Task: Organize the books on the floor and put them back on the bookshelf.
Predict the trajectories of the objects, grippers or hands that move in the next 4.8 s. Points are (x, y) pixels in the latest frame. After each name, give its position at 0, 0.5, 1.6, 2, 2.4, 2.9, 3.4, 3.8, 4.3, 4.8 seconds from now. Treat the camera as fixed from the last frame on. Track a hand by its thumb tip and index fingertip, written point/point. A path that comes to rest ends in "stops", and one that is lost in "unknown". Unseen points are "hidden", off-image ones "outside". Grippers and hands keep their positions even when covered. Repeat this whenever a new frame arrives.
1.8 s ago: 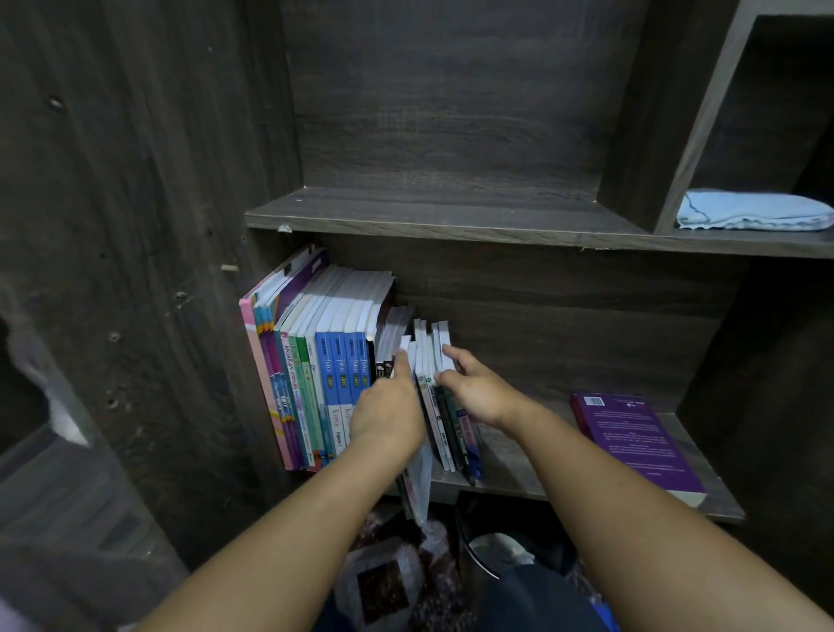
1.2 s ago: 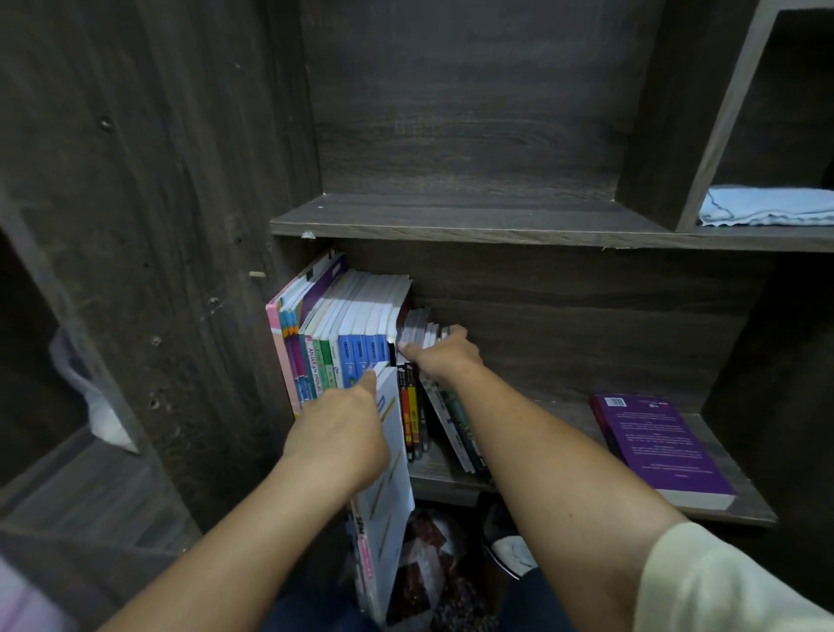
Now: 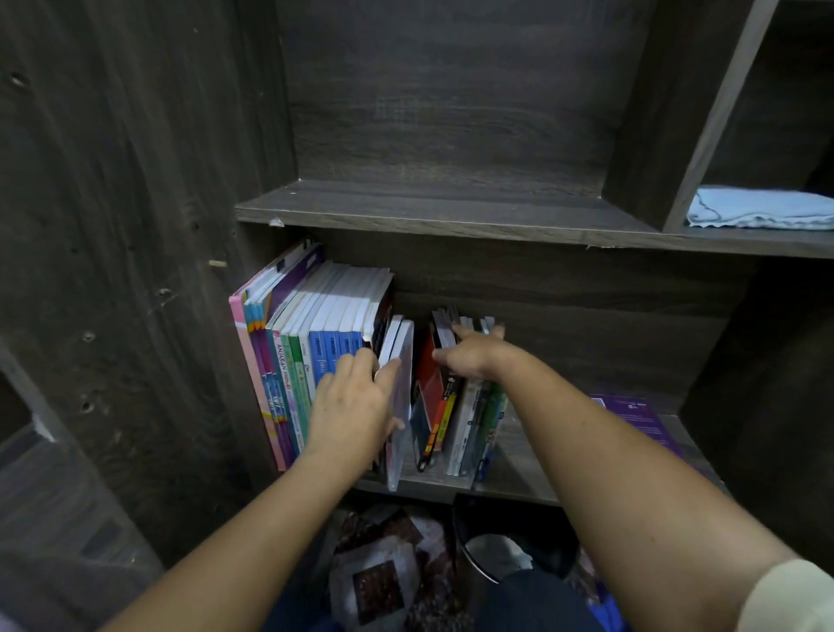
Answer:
thin white book: (400, 397) (399, 341) stops
thin green-spined comic book: (482, 424) (449, 417) (469, 460) (454, 471) (403, 494) (353, 496) (397, 385) (399, 393) (396, 370) (396, 370)
blue and lilac paperback: (494, 430) (462, 415) (462, 415) (462, 415) (462, 415) (474, 428) (481, 424) (480, 420) (474, 413) (474, 413)
dark grey SPM book: (469, 424) (444, 427) (444, 427) (444, 427) (444, 427) (462, 436) (468, 431) (469, 428) (463, 423) (463, 423)
bunch of thin red, yellow and white books: (442, 397) (439, 373) (439, 373) (439, 373) (439, 373) (423, 421) (441, 406) (439, 400) (429, 398) (420, 392)
left hand: (401, 425)/(386, 359) (357, 415)/(369, 368) (485, 368)/(445, 325) (443, 424)/(417, 401) (386, 434)/(379, 423) (345, 430)/(339, 423) (420, 406)/(393, 334) (394, 419)/(372, 361) (428, 418)/(375, 376) (384, 431)/(368, 394)
right hand: (434, 349)/(457, 322) (470, 350)/(461, 357) (499, 382)/(477, 384) (444, 349)/(426, 386) (413, 350)/(431, 363) (412, 363)/(456, 322) (429, 380)/(452, 321) (439, 416)/(444, 325) (456, 413)/(442, 327) (458, 413)/(445, 326)

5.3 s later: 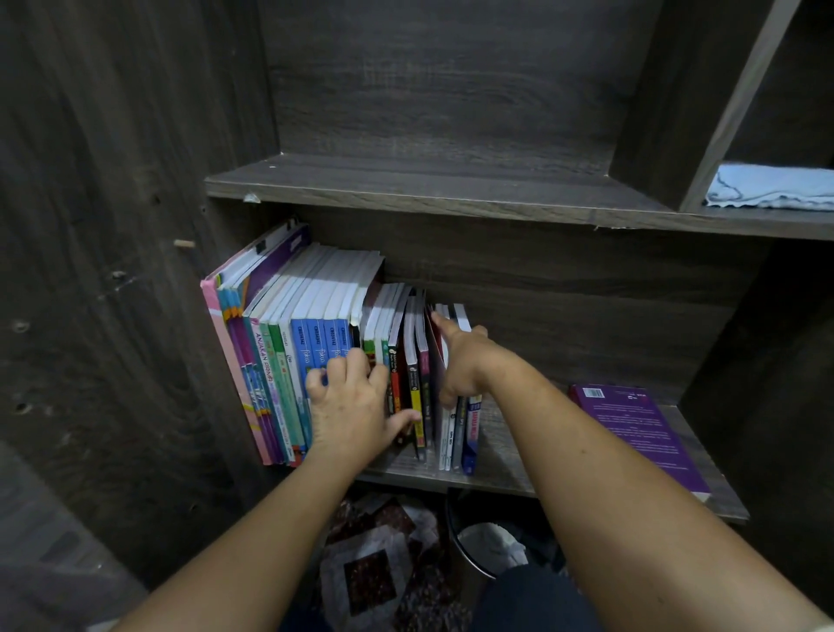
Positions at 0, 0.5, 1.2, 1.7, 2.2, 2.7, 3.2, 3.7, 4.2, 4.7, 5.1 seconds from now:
blue and lilac paperback: (473, 409) (473, 409) (437, 378) (444, 372) (444, 372) (444, 372) (444, 372) (444, 372) (444, 372) (444, 372) (460, 348)
dark grey SPM book: (460, 421) (460, 421) (422, 380) (435, 348) (435, 348) (446, 340) (435, 380) (423, 465) (502, 436) (454, 351) (436, 339)
bunch of thin red, yellow and white books: (416, 382) (416, 382) (401, 376) (406, 362) stops
left hand: (413, 414)/(367, 381) (384, 438)/(365, 408) (402, 432)/(382, 412) (421, 403)/(394, 384) (426, 398)/(422, 335) (444, 405)/(427, 383) (435, 421)/(425, 368) (437, 438)/(436, 391) (495, 355)/(479, 314) (483, 385)/(432, 322) (457, 412)/(454, 380)
right hand: (450, 406)/(435, 313) (431, 389)/(465, 342) (418, 417)/(439, 327) (444, 383)/(439, 303) (475, 371)/(458, 335) (471, 364)/(446, 327) (446, 330)/(445, 322) (443, 324)/(423, 340) (512, 331)/(496, 348) (489, 366)/(470, 366) (470, 333)/(455, 346)

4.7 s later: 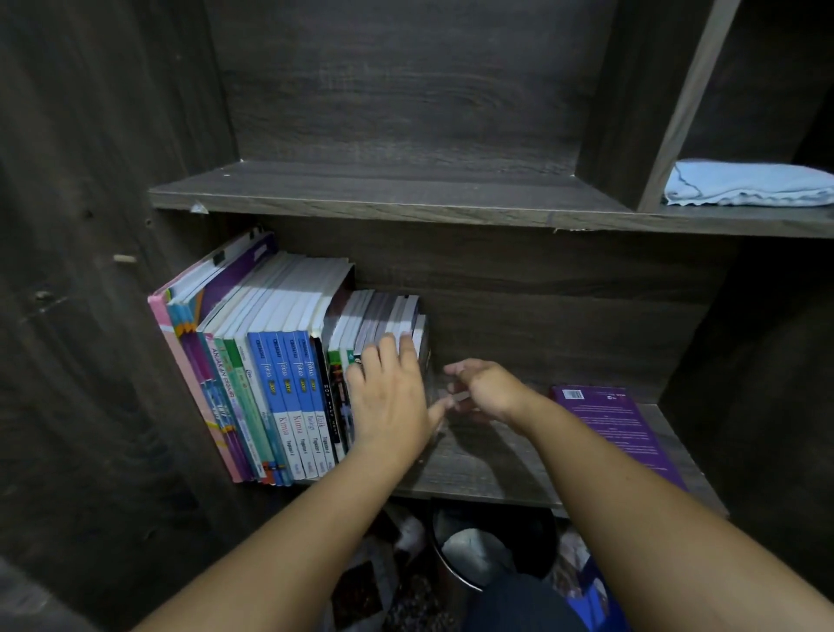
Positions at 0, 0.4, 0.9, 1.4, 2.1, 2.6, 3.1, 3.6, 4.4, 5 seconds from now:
blue and lilac paperback: (409, 319) (417, 359) (367, 443) (255, 566) (312, 510) (359, 411) (349, 377) (334, 338) stops
dark grey SPM book: (424, 358) (407, 346) (417, 401) (405, 417) (436, 425) (437, 422) (426, 422) (415, 385) stops
bunch of thin red, yellow and white books: (380, 323) (380, 323) (380, 323) (372, 395) (410, 396) (410, 396) (396, 385) (380, 379) stops
left hand: (454, 393)/(400, 330) (426, 422)/(422, 389) (364, 429)/(377, 343) (305, 450)/(327, 367) (335, 419)/(353, 345) (383, 369)/(356, 339) (349, 406)/(357, 323) (367, 418)/(350, 391) (368, 422)/(333, 354) (373, 393)/(342, 325)
right hand: (462, 372)/(444, 372) (440, 340)/(427, 353) (401, 332)/(416, 330) (350, 373)/(398, 313) (399, 358)/(431, 310) (395, 369)/(420, 310) (400, 412)/(407, 316) (406, 420)/(423, 354) (385, 413)/(424, 347) (385, 415)/(423, 346)

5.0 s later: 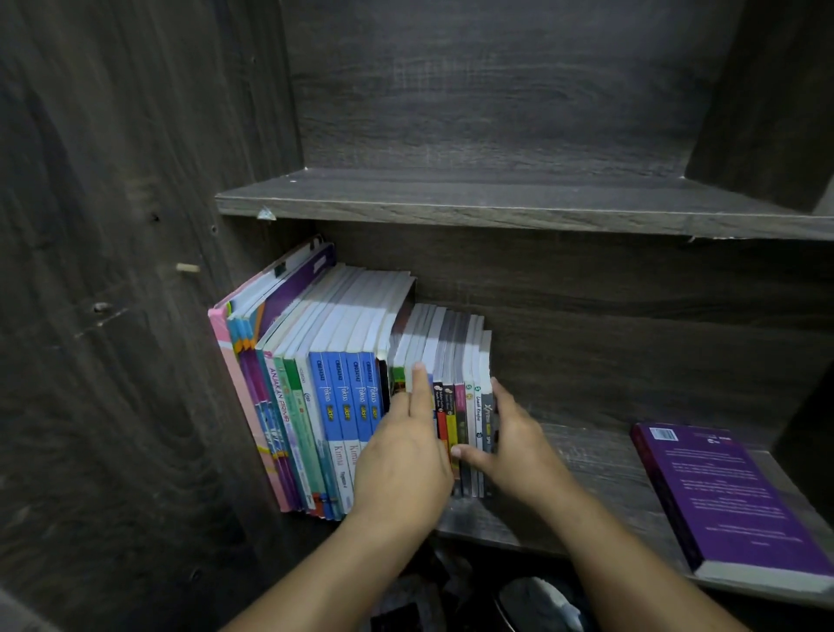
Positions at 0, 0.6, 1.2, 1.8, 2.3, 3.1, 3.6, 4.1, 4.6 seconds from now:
thin white book: (410, 354) (410, 354) (410, 354) (410, 354) (410, 354) (443, 435) (453, 418) stops
thin green-spined comic book: (418, 354) (418, 354) (423, 356) (417, 376) (380, 537) (405, 535) (427, 401) stops
blue and lilac paperback: (430, 358) (430, 358) (430, 358) (430, 358) (430, 358) (452, 448) (465, 437) (466, 441) (461, 418)
bunch of thin red, yellow and white books: (453, 410) (453, 410) (453, 410) (453, 410) (453, 410) (471, 421) (483, 419) (485, 424) (479, 414)
left hand: (442, 426)/(409, 346) (430, 419)/(409, 339) (440, 410)/(429, 388) (405, 433)/(407, 343) (385, 460)/(393, 360) (406, 447)/(414, 362) (406, 394)/(409, 322) (414, 379)/(412, 309) (438, 412)/(420, 377)
right hand: (450, 449)/(491, 371) (451, 430)/(486, 345) (447, 434)/(461, 354) (445, 428)/(454, 354) (412, 421)/(406, 346) (442, 393)/(455, 340) (455, 396)/(464, 346) (455, 395)/(464, 344) (466, 417)/(478, 342)

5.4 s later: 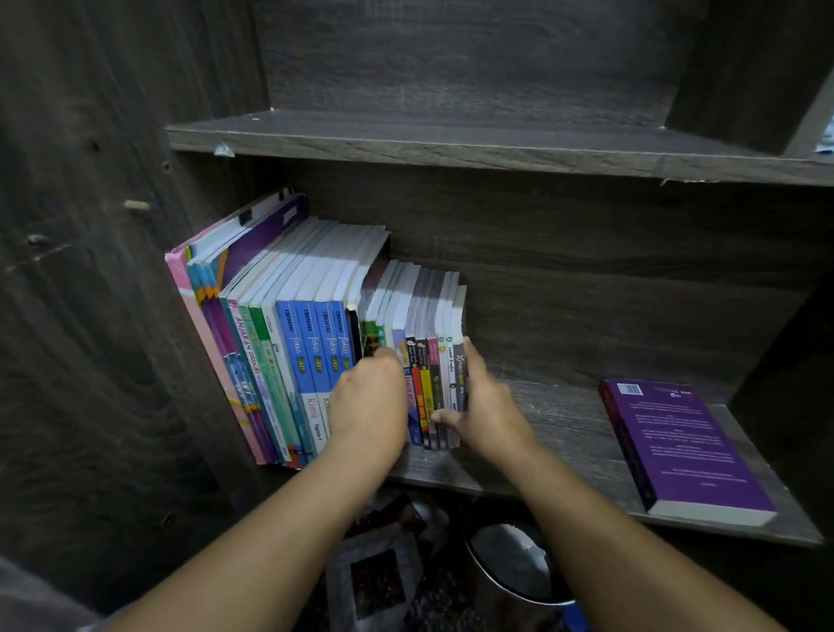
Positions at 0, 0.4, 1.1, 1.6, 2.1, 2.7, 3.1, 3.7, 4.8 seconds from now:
thick purple novel: (682, 448) (682, 448) (682, 448) (682, 448) (682, 448) (696, 450) (704, 447) (666, 406) (483, 373)
left hand: (366, 377)/(377, 361) (380, 385)/(385, 369) (433, 359)/(398, 357) (442, 353)/(397, 353) (433, 388)/(404, 366) (640, 476)/(633, 438) (677, 521)/(657, 454) (597, 450)/(576, 414) (395, 372)/(407, 319)
right hand: (430, 416)/(467, 334) (429, 416)/(468, 347) (431, 412)/(466, 325) (433, 417)/(462, 338) (462, 400)/(465, 331) (710, 491)/(714, 452) (688, 465)/(707, 441) (677, 355)/(656, 388) (456, 361)/(508, 309)

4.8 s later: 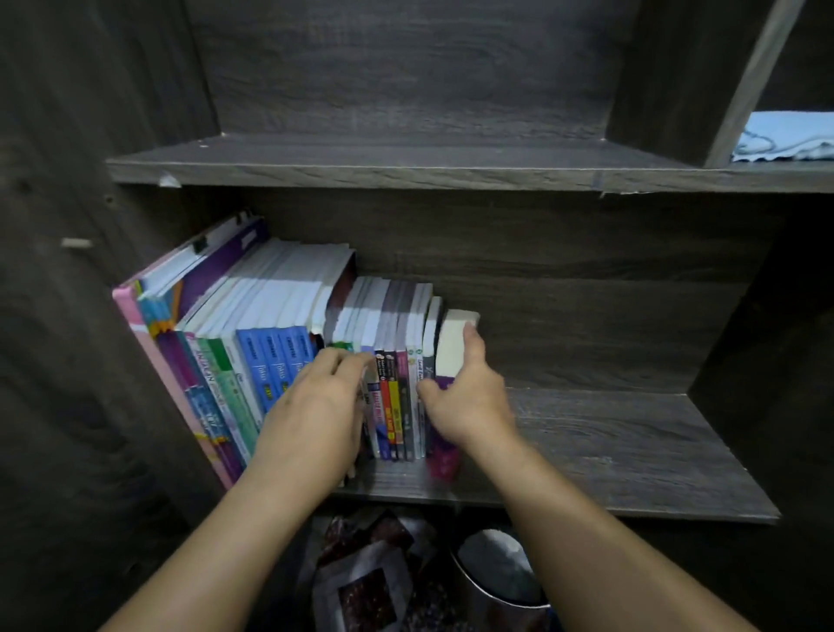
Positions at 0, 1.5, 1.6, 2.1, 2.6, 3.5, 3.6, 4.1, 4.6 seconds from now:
dark grey SPM book: (429, 358) (429, 358) (429, 358) (433, 357) (428, 498) (471, 396) (471, 391) (462, 374) (479, 354)
left hand: (364, 392)/(373, 337) (404, 412)/(416, 339) (413, 416)/(418, 341) (442, 412)/(438, 339) (440, 403)/(449, 334) (403, 369)/(411, 320) (394, 372)/(404, 320) (376, 369)/(386, 314) (375, 366)/(386, 313)
right hand: (426, 375)/(474, 319) (466, 395)/(469, 316) (480, 393)/(477, 321) (489, 387)/(470, 321) (464, 396)/(443, 346) (458, 408)/(464, 314) (446, 412)/(453, 315) (442, 387)/(447, 313) (441, 389)/(429, 328)

